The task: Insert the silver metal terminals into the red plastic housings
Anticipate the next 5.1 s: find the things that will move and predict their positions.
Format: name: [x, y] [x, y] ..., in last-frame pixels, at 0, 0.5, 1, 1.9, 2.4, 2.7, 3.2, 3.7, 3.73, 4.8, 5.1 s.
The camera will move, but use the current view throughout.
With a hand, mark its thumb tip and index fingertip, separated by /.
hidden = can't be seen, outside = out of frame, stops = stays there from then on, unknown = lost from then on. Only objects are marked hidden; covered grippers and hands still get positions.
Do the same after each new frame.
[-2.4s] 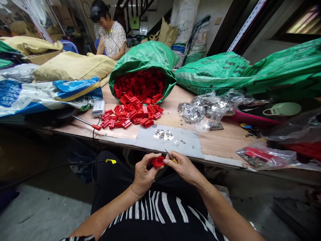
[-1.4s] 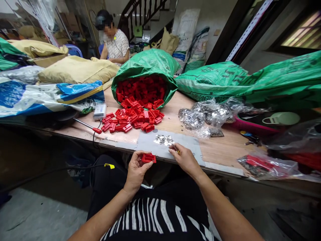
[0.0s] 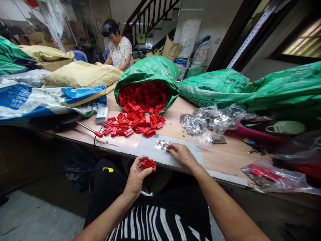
small yellow-handled screwdriver: hidden hidden hidden hidden hidden hidden hidden [179, 151] [178, 151] [168, 165] [165, 164]
silver metal terminal: hidden hidden hidden hidden hidden hidden [171, 154] [174, 150] [174, 150] [159, 166] hidden
left hand: [153, 168]/[148, 157] [153, 168]/[148, 158] [154, 169]/[149, 159] [154, 169]/[149, 159] [154, 170]/[149, 160] [154, 169]/[148, 159] [155, 170]/[149, 160] [154, 166]/[148, 156] [154, 166]/[148, 156] [155, 169]/[153, 155] [159, 171]/[156, 159]
right hand: [170, 149]/[167, 149] [171, 149]/[167, 148] [173, 146]/[166, 142] [175, 147]/[169, 144] [174, 151]/[169, 150] [175, 151]/[173, 151] [173, 155]/[174, 155] [176, 152]/[175, 151] [176, 152]/[175, 151] [159, 165]/[162, 166] [157, 166]/[161, 166]

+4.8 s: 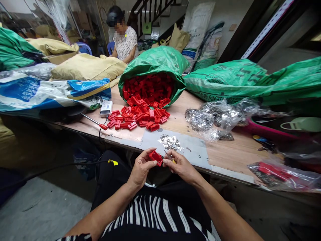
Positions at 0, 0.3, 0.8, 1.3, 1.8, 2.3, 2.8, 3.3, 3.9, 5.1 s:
red plastic housing: [156, 158] [158, 158] [150, 147] [151, 148] [151, 147] [151, 149] [152, 147] [149, 154] [151, 156] hidden
small yellow-handled screwdriver: [171, 159] [168, 158] [162, 152] [161, 152] [157, 153] [158, 153] [159, 154] [161, 155] [160, 156] [156, 129]
left hand: [159, 162]/[156, 149] [162, 164]/[159, 153] [154, 151]/[155, 142] [154, 152]/[155, 143] [154, 152]/[155, 145] [153, 153]/[155, 146] [155, 152]/[158, 142] [147, 146]/[148, 149] [148, 148]/[152, 149] [146, 157]/[145, 156]
right hand: [162, 159]/[166, 160] [160, 159]/[165, 160] [161, 152]/[157, 150] [160, 152]/[157, 152] [158, 153]/[156, 154] [158, 154]/[157, 154] [158, 152]/[156, 153] [159, 156]/[154, 146] [159, 155]/[152, 151] [152, 133]/[151, 125]

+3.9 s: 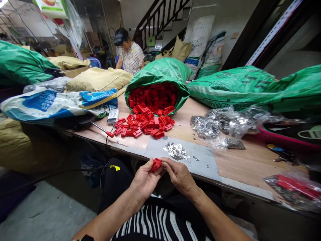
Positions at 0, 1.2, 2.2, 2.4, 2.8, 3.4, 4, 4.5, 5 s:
red plastic housing: [160, 135] [157, 134] [162, 174] [162, 173] [163, 171] [162, 171] [164, 175] [164, 176] [166, 181]
small yellow-handled screwdriver: [165, 165] [161, 137] [205, 157] [200, 158] [201, 156] [176, 165] [175, 169] [176, 168] [177, 172]
silver metal terminal: hidden hidden [196, 159] [195, 158] [192, 156] [170, 166] [169, 169] [170, 168] hidden
left hand: [153, 157]/[157, 158] [151, 166]/[150, 164] [159, 169]/[163, 166] [159, 170]/[163, 166] [160, 166]/[165, 163] [160, 166]/[164, 161] [163, 169]/[168, 168] stops
right hand: [164, 164]/[157, 160] [157, 141]/[156, 133] [201, 159]/[198, 156] [196, 158]/[194, 157] [194, 156]/[194, 156] [172, 166]/[171, 166] [170, 168]/[167, 168] [173, 169]/[169, 168] [170, 174]/[175, 175]

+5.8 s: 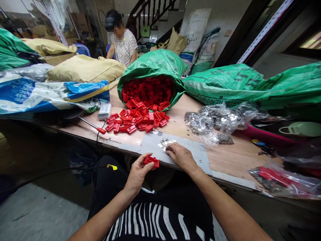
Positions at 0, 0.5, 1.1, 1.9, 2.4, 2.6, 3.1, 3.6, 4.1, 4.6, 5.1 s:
red plastic housing: [151, 161] [151, 161] [151, 162] [153, 161] [155, 164] [155, 164] [155, 163] [150, 153] [151, 152] [152, 154] [155, 157]
silver metal terminal: hidden hidden [165, 147] [159, 158] [158, 160] [158, 159] hidden hidden hidden hidden hidden
left hand: [154, 162]/[152, 154] [153, 162]/[151, 154] [156, 166]/[151, 157] [159, 166]/[154, 158] [159, 167]/[159, 159] [159, 167]/[158, 159] [160, 167]/[156, 159] [154, 157]/[153, 149] [154, 157]/[157, 147] [156, 159]/[154, 148] [159, 163]/[157, 150]
right hand: [168, 150]/[167, 150] [170, 149]/[168, 148] [167, 148]/[165, 147] [160, 156]/[161, 158] [160, 158]/[164, 162] [159, 158]/[163, 162] [160, 159]/[164, 162] [164, 154]/[160, 152] [162, 158]/[158, 158] [160, 157]/[160, 155] [162, 158]/[164, 159]

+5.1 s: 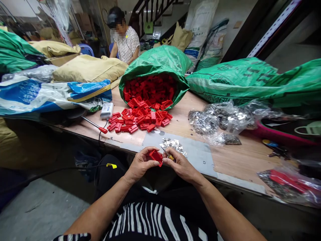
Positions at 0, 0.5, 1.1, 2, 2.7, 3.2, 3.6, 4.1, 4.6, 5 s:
red plastic housing: [156, 157] [157, 158] [158, 159] [158, 159] [152, 152] [153, 152] [153, 152] [152, 153] [154, 153] [147, 152]
small yellow-handled screwdriver: [170, 157] [170, 158] [169, 162] [172, 160] [165, 156] [161, 157] [160, 158] [160, 159] [163, 157] [165, 156]
left hand: [160, 164]/[159, 151] [161, 164]/[160, 150] [161, 166]/[161, 150] [162, 166]/[162, 151] [156, 157]/[157, 148] [156, 157]/[158, 147] [156, 157]/[158, 149] [155, 158]/[158, 150] [156, 158]/[161, 148] [154, 154]/[150, 148]
right hand: [163, 158]/[165, 160] [164, 161]/[165, 161] [166, 163]/[163, 166] [165, 162]/[165, 163] [165, 157]/[161, 154] [164, 158]/[159, 157] [162, 158]/[158, 158] [163, 159]/[159, 158] [161, 158]/[157, 158] [165, 159]/[160, 156]

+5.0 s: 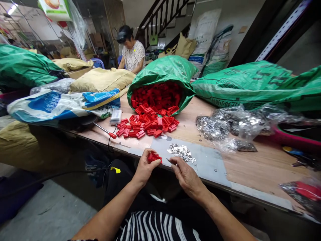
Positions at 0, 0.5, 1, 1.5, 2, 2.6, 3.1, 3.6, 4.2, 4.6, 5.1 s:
red plastic housing: [154, 158] [161, 169] [161, 168] [161, 169] [164, 171] [163, 176] [157, 175] hidden hidden hidden hidden
red plastic housing: hidden [158, 134] [158, 134] [158, 134] [158, 134] [158, 134] [158, 134] [158, 134] [158, 166] [164, 172] [163, 170]
small yellow-handled screwdriver: [173, 163] [170, 170] [170, 170] [170, 170] [170, 172] [171, 175] [165, 172] [157, 144] [169, 181] [202, 164] [200, 162]
left hand: [161, 160]/[157, 154] [158, 161]/[162, 164] [158, 161]/[163, 163] [157, 161]/[162, 162] [159, 163]/[163, 165] [161, 171]/[159, 174] [157, 169]/[156, 172] [154, 170]/[153, 168] [159, 173]/[155, 161] [167, 176]/[163, 170] [168, 175]/[161, 164]
right hand: [173, 166]/[168, 163] [167, 172]/[161, 165] [169, 171]/[163, 163] [170, 172]/[163, 163] [171, 167]/[164, 167] [166, 178]/[165, 171] [163, 175]/[161, 169] [154, 147]/[152, 137] [161, 185]/[155, 172] [200, 165]/[197, 161] [198, 161]/[196, 161]

